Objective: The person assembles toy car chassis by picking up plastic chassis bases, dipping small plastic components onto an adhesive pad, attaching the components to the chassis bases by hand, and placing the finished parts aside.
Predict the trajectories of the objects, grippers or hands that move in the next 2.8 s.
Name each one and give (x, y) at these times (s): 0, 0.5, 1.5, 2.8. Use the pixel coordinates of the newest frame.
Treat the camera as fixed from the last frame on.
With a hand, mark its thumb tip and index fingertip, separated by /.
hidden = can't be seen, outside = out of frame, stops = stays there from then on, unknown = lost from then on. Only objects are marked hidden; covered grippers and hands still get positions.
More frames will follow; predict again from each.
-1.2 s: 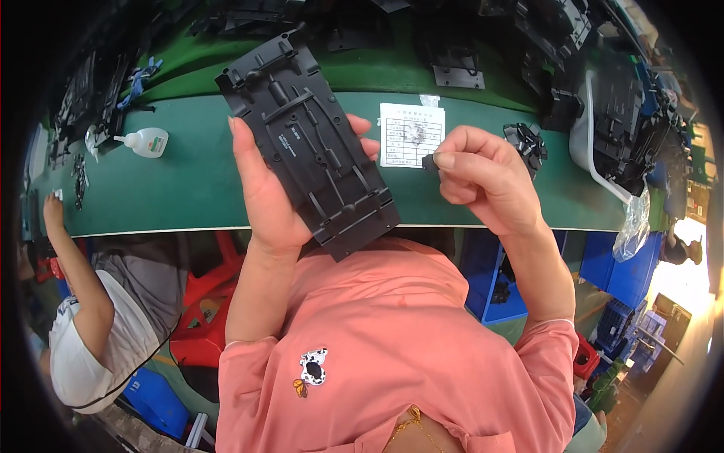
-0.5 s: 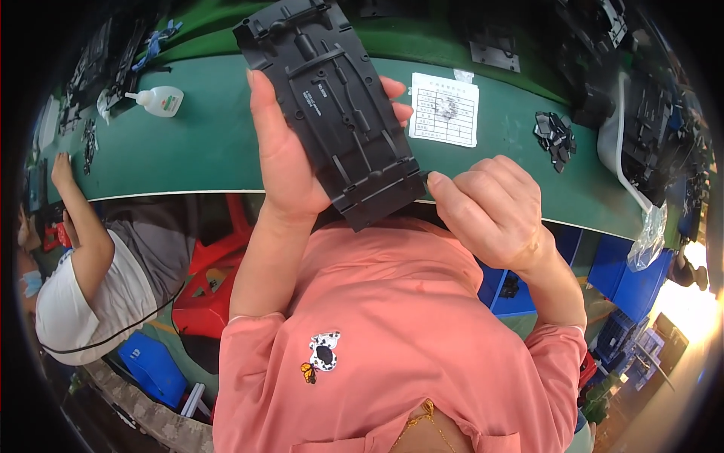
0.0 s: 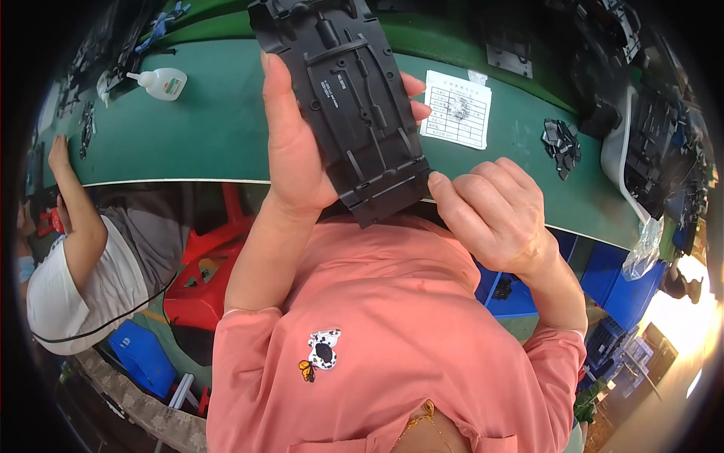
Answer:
black plastic toy car chassis base: hidden hidden (331, 87) (320, 107)
right hand: (453, 198)/(447, 184) (449, 199)/(439, 183) (448, 178)/(441, 193) (564, 192)/(569, 182)

